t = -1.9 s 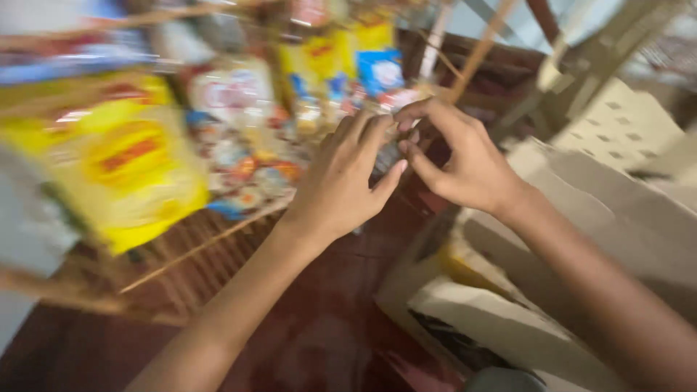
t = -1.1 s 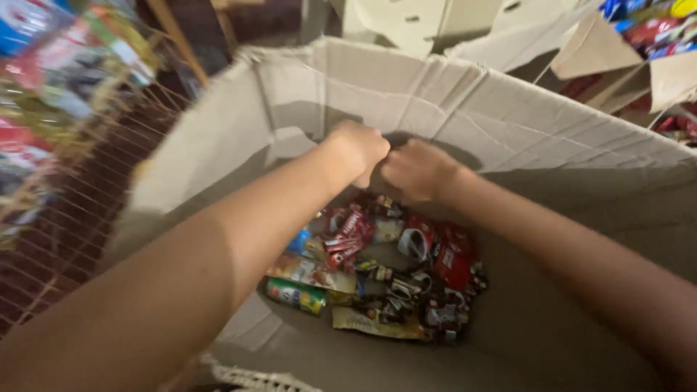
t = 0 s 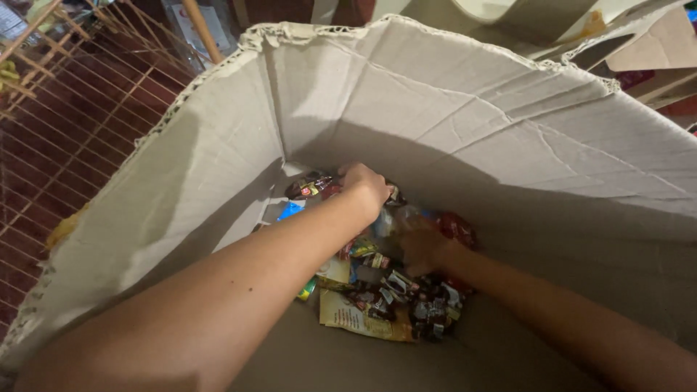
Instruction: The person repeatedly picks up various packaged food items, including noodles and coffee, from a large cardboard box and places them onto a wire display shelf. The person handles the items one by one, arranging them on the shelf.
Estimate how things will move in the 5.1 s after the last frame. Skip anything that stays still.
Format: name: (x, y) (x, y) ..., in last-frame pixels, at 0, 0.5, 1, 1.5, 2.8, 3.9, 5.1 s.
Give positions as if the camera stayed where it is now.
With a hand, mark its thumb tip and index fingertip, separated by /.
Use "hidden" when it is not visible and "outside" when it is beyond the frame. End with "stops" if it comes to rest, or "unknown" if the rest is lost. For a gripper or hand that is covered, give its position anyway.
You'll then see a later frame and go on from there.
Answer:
white and red snack packet with blue ends: (392, 221) (386, 208) (405, 144) outside outside hidden outside
white and red snack packet with blue ends: (292, 212) (292, 212) (292, 212) (292, 212) (292, 212) (292, 212) (357, 205)
left hand: (360, 208)/(363, 198) (363, 206)/(363, 191) (383, 189)/(340, 91) unknown
right hand: (414, 272)/(393, 237) (383, 239)/(378, 199) (408, 126)/(380, 76) unknown

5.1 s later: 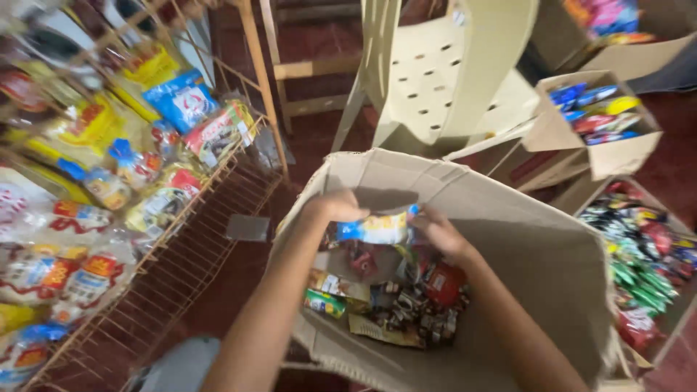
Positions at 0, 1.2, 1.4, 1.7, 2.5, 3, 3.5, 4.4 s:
white and red snack packet with blue ends: (378, 228) (343, 254) (317, 262) (173, 266) (49, 301) (24, 320) stops
left hand: (366, 218)/(350, 216) (319, 252)/(329, 237) (248, 260)/(265, 236) (50, 309)/(90, 291) outside (152, 307)/(144, 284) (433, 224)/(440, 211) (391, 297)/(396, 286)
right hand: (410, 220)/(405, 217) (349, 311)/(363, 265) (327, 326)/(333, 284) (297, 348)/(296, 305) (325, 330)/(321, 295) (389, 306)/(385, 280) (446, 230)/(441, 207) (440, 268)/(437, 263)

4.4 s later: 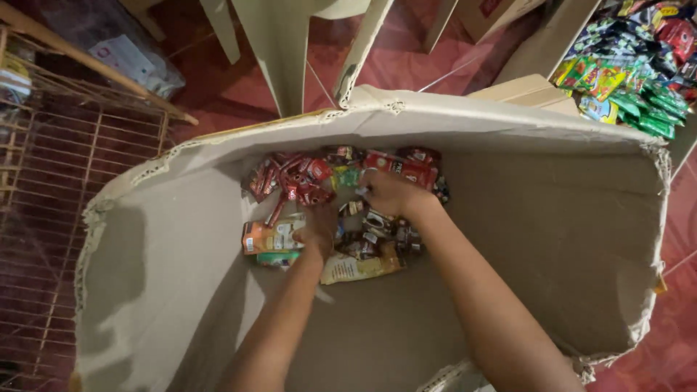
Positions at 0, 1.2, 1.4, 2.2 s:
white and yellow snack packet with blue ends: (333, 230) (311, 192) (285, 283) outside
left hand: (326, 224)/(328, 209) (296, 229)/(286, 199) (247, 349)/(231, 281) outside
right hand: (365, 196)/(361, 186) (341, 199)/(339, 187) (339, 280)/(326, 249) outside

